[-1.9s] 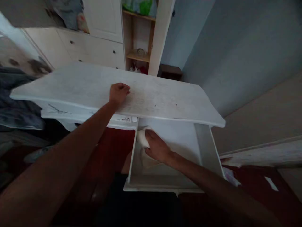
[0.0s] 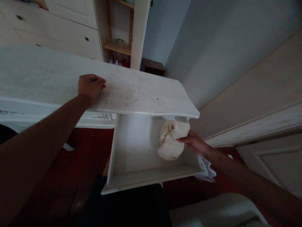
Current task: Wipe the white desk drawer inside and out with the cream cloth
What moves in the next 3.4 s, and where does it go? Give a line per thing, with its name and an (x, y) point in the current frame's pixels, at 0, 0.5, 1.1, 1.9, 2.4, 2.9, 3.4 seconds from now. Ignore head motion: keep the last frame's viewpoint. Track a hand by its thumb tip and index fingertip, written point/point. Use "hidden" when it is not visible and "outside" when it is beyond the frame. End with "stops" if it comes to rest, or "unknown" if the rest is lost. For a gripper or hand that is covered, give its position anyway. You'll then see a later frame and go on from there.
cream cloth: (173, 139) (200, 133) (209, 170) (111, 141) (131, 191) (190, 175) (215, 156)
left hand: (104, 82)/(105, 83) (104, 81)/(105, 82) (102, 81)/(104, 81) (104, 93)/(108, 93) (104, 93)/(109, 93) (105, 94)/(109, 94) (108, 95)/(109, 94)
right hand: (176, 140)/(173, 129) (203, 138)/(199, 124) (217, 175)/(204, 161) (119, 153)/(107, 143) (133, 205)/(124, 200) (195, 189)/(185, 186) (223, 162)/(223, 152)

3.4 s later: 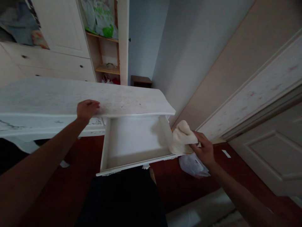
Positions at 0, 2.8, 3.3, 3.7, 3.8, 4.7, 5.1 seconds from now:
cream cloth: (183, 137) (103, 129) (99, 161) (100, 158) (100, 157) (101, 151) (93, 164)
left hand: (99, 105)/(100, 105) (107, 132)/(101, 124) (98, 160)/(97, 154) unknown

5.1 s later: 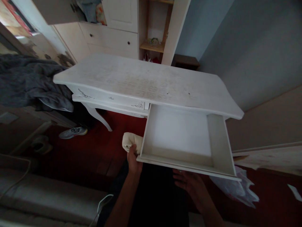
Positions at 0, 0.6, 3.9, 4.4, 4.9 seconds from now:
cream cloth: (132, 143) (130, 178) (228, 183) (226, 183) (215, 166)
white desk drawer: (186, 140) (186, 140) (186, 140) (182, 136) (184, 121)
left hand: (136, 144)/(136, 143) (140, 182)/(125, 172) unknown
right hand: (183, 171)/(178, 171) (182, 171)/(179, 170) (232, 189)/(229, 181) (233, 188)/(233, 183) (221, 170)/(222, 166)

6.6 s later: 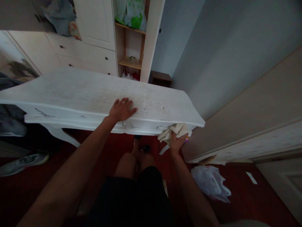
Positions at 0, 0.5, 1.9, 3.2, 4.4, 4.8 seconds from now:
cream cloth: (174, 133) (164, 142) (157, 138) (166, 135) (131, 137) (147, 133)
right hand: (173, 130)/(181, 129) (165, 138)/(167, 135) (152, 139)/(148, 130) (165, 132)/(168, 130) (128, 137)/(127, 129) (146, 126)/(146, 122)

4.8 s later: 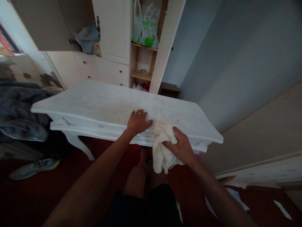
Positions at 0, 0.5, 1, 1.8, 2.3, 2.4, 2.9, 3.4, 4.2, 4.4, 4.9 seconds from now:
cream cloth: (164, 146) (179, 113) stops
left hand: (151, 120)/(147, 114) (150, 119)/(146, 114) (150, 119)/(146, 114) (135, 101)/(132, 107) (136, 102)/(129, 106) (136, 102)/(129, 106) (151, 131)/(147, 139) (170, 137)/(176, 142) (173, 138)/(177, 141) (173, 138)/(178, 142) (174, 144)/(179, 149)
right hand: (164, 140)/(164, 136) (176, 118)/(175, 107) (200, 115)/(197, 114) (218, 118)/(219, 124) (218, 117)/(218, 124) (217, 117)/(217, 124) (214, 118)/(214, 123) (213, 118)/(213, 123) stops

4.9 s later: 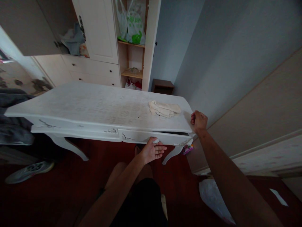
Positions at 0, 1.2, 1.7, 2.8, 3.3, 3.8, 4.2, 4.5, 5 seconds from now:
cream cloth: (164, 109) (164, 109) (164, 109) (164, 109) (164, 109) (168, 109) (163, 110) (160, 107) (161, 135)
white desk drawer: (156, 138) (157, 160) (158, 167) stops
left hand: (156, 139)/(161, 144) (165, 190)/(167, 197) (165, 204)/(170, 211) unknown

